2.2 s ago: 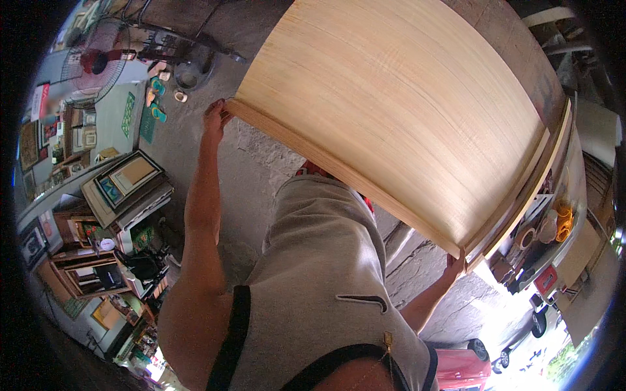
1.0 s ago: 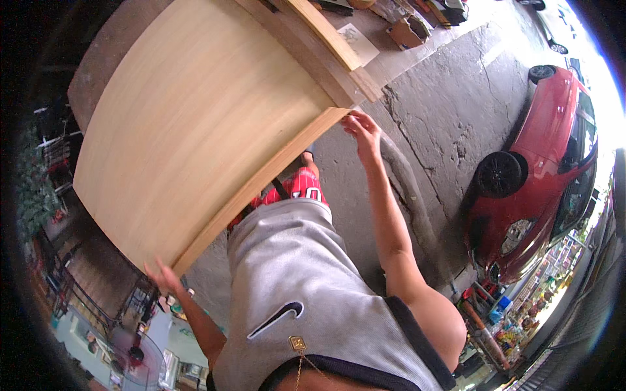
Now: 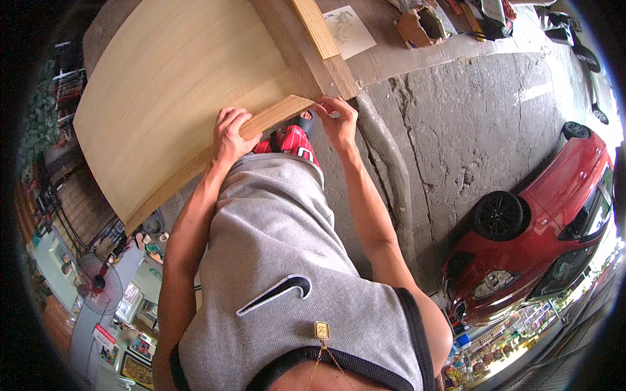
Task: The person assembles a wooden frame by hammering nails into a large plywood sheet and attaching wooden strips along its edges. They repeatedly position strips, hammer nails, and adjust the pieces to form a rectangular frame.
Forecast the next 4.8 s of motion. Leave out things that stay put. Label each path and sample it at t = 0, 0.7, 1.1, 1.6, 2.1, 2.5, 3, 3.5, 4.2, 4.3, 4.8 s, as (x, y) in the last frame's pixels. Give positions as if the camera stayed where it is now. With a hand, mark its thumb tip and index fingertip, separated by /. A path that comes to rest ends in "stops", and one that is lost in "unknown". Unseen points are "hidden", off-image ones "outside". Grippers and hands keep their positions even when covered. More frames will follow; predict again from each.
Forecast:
wooden strip with mitered ends: (207, 156) (206, 155) (204, 156) (202, 161) (200, 163) (213, 158) (192, 180) (197, 181) (195, 181) (196, 179) (195, 166)
left hand: (256, 132)/(250, 117) (256, 128)/(248, 111) (258, 126)/(250, 110) (260, 127)/(253, 111) (275, 128)/(267, 107) (201, 133)/(186, 127) (143, 227)/(140, 224) (140, 227)/(142, 222) (139, 225)/(142, 221) (137, 224)/(140, 219) (140, 217)/(142, 213)
right hand: (315, 107)/(319, 99) (318, 112)/(321, 101) (318, 146)/(318, 138) (318, 119)/(320, 112) (318, 97)/(319, 86) (335, 88)/(340, 81) (368, 85)/(371, 74) (378, 83)/(379, 77) (372, 78)/(377, 76) (374, 77)/(379, 74) (370, 71)/(374, 66)

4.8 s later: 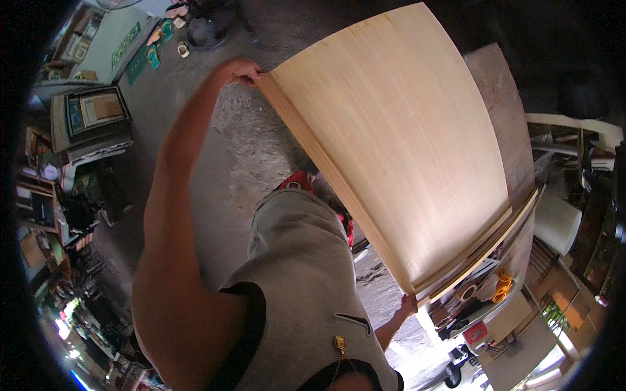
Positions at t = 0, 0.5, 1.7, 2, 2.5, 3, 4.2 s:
wooden strip with mitered ends: (338, 183) (342, 181) (369, 225) (370, 230) (404, 294) (404, 297) (402, 288)
left hand: (260, 78)/(262, 76) (267, 76)/(269, 73) (243, 54)/(244, 56) (240, 52)/(233, 46) (396, 271)/(420, 266) (396, 272)/(410, 265) (394, 273)/(408, 263)
right hand: (410, 292)/(412, 291) (417, 288)/(416, 288) (405, 287)/(405, 286) (404, 286)/(405, 285) (392, 283)/(394, 279) (334, 287)/(329, 287) (384, 303)/(384, 301)

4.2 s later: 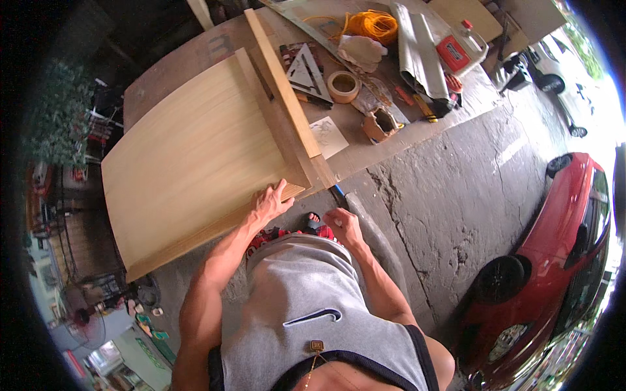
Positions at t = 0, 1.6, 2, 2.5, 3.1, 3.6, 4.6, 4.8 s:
wooden strip with mitered ends: (213, 230) (283, 95) stops
pale square-ended wooden strip: (282, 83) (265, 79) (202, 149) (204, 161) (214, 157) (213, 158) (197, 147) (195, 151)
brownish square-ended wooden strip: (285, 103) hidden hidden hidden (300, 114) (331, 47) (190, 230) (193, 201)
left hand: (292, 200)/(283, 181) (298, 181)/(292, 158) (200, 177)/(197, 175) (214, 161)/(202, 157) (227, 154)/(205, 149) (204, 181)/(190, 181) (156, 227)/(155, 236) (159, 193)/(159, 197)
right hand: (325, 219)/(328, 216) (323, 158)/(328, 149) (284, 218)/(284, 200) (285, 196)/(289, 178) (330, 154)/(328, 156) (370, 125)/(381, 123) (265, 187)/(267, 169) (260, 193)/(264, 177)

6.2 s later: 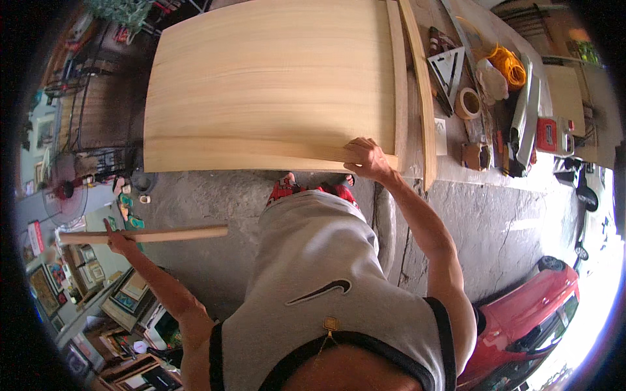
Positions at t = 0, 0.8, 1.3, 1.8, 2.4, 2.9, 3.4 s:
pale square-ended wooden strip: (274, 149) (272, 159) (260, 164) (264, 165) (267, 164) (268, 161) (272, 156)
brownish square-ended wooden strip: (147, 236) (163, 192) (164, 201) (172, 197) (174, 191) (177, 189) (178, 187)
left hand: (108, 224)/(109, 223) (158, 146)/(150, 152) (160, 160)/(150, 166) (163, 161)/(153, 168) (161, 158)/(152, 169) (163, 155)/(159, 161) (162, 153)/(152, 161)
right hand: (348, 165)/(345, 148) (392, 174)/(398, 157) (405, 176)/(404, 158) (407, 177)/(405, 159) (404, 177)/(405, 158) (405, 173)/(405, 156) (404, 170)/(401, 154)

